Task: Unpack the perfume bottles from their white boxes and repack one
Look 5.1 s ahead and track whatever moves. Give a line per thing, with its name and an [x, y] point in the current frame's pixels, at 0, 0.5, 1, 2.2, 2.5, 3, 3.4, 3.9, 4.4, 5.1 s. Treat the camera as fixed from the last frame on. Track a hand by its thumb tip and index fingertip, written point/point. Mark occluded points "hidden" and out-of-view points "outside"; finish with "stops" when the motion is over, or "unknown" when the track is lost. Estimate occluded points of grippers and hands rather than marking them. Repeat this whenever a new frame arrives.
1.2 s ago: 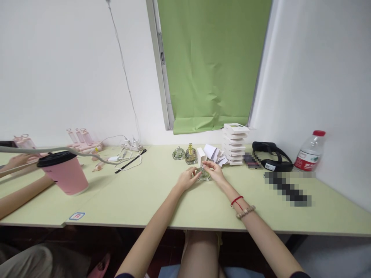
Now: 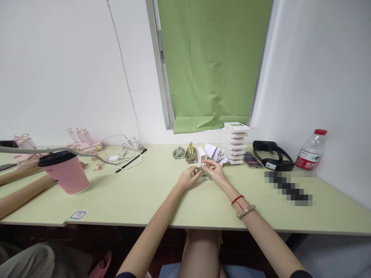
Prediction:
left hand: [201, 172]/[200, 172] [202, 172]/[200, 172] [202, 172]/[200, 172] [202, 172]/[200, 173] [202, 172]/[199, 173] [201, 172]/[199, 174] [198, 169]/[198, 174] [198, 169]/[198, 174] [203, 174]/[205, 161] [202, 172]/[207, 162]
right hand: [203, 166]/[202, 162] [203, 165]/[203, 161] [204, 166]/[203, 162] [204, 165]/[202, 163] [204, 166]/[202, 163] [207, 160]/[204, 159] [214, 171]/[209, 164] [214, 171]/[209, 162] [212, 172]/[208, 162] [212, 172]/[208, 168]

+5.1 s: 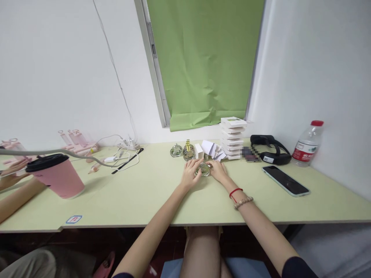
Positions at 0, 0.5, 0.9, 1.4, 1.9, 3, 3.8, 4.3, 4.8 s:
right hand: [210, 168]/[205, 164] [212, 154]/[208, 155] [210, 153]/[209, 154] [205, 156]/[202, 152] [202, 161]/[202, 155] [202, 160]/[198, 158] stops

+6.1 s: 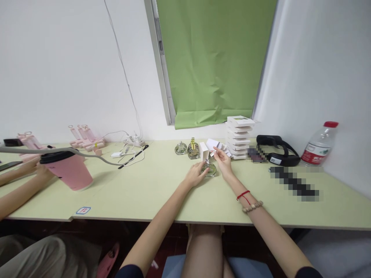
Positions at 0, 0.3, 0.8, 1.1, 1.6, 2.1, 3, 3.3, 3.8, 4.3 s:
round clear glass perfume bottle: [210, 170] [210, 169] [203, 170] [202, 169] [200, 169] [199, 169] [202, 170] [205, 172] stops
small silver spray nozzle: [208, 161] [210, 166] [214, 176] [214, 176] [209, 186] [205, 186] [207, 158] [205, 162] stops
small clear perfume cap: [212, 154] [216, 159] [222, 161] [222, 162] [223, 162] [223, 162] hidden hidden hidden hidden
left hand: [209, 169]/[208, 165] [208, 168]/[208, 164] [202, 167]/[200, 168] [199, 167]/[200, 165] [195, 163]/[196, 163] [193, 161]/[195, 164] [198, 162]/[199, 169] [201, 164]/[203, 170] stops
right hand: [214, 152]/[213, 148] [217, 162]/[214, 159] [220, 163]/[216, 159] [209, 171]/[209, 172] [205, 183]/[207, 180] [203, 188]/[204, 187] [208, 159]/[206, 157] [206, 160]/[203, 157] [208, 157]/[206, 154] [206, 160]/[205, 158]

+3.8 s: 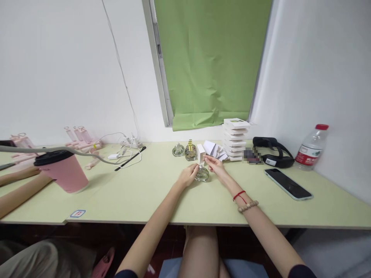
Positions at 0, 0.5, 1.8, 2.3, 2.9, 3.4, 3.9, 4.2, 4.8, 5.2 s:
right hand: [205, 159]/[203, 156] [202, 162]/[202, 160] [201, 166]/[200, 164] [201, 166]/[199, 159] [202, 162]/[200, 161] [202, 163]/[200, 161] [201, 164]/[201, 161] [201, 164]/[200, 163] [202, 163]/[199, 161] [224, 154]/[222, 152]

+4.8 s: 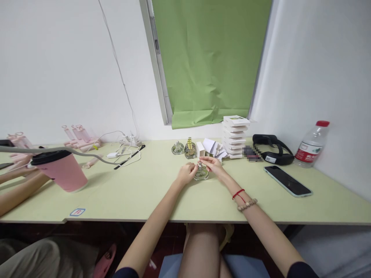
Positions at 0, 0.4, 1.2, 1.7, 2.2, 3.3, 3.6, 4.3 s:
small clear perfume cap: hidden [221, 163] [221, 163] [217, 162] [215, 156] [201, 161] stops
left hand: [198, 165]/[195, 174] [195, 163]/[198, 165] [195, 163]/[198, 164] [206, 174]/[200, 170] stops
right hand: [201, 161]/[198, 159] [224, 152]/[222, 149] [227, 152]/[225, 150] [215, 165]/[211, 160] [214, 151]/[214, 151] [204, 156]/[200, 159] stops

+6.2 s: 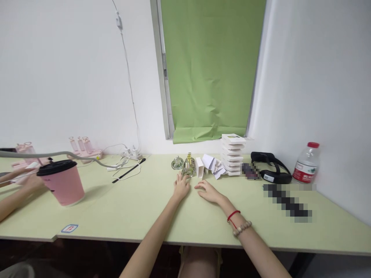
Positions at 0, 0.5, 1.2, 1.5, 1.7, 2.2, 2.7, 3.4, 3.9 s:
round clear glass perfume bottle: [177, 164] [177, 164] [177, 164] [177, 164] [177, 164] [177, 163] [176, 169] [200, 184] [204, 188]
left hand: [186, 184]/[189, 177] [188, 183]/[189, 171] [185, 180]/[186, 178] [177, 175]/[173, 173] [179, 171]/[172, 164] [179, 166]/[174, 162] [173, 169]/[173, 168] [201, 189]/[198, 188] [203, 192]/[197, 193]
right hand: [199, 192]/[195, 189] [200, 192]/[195, 189] [200, 192]/[194, 189] [199, 190]/[195, 187] [202, 186]/[199, 185] [207, 178]/[205, 172] [206, 177]/[206, 172] [203, 178]/[203, 176] [205, 179]/[203, 180]

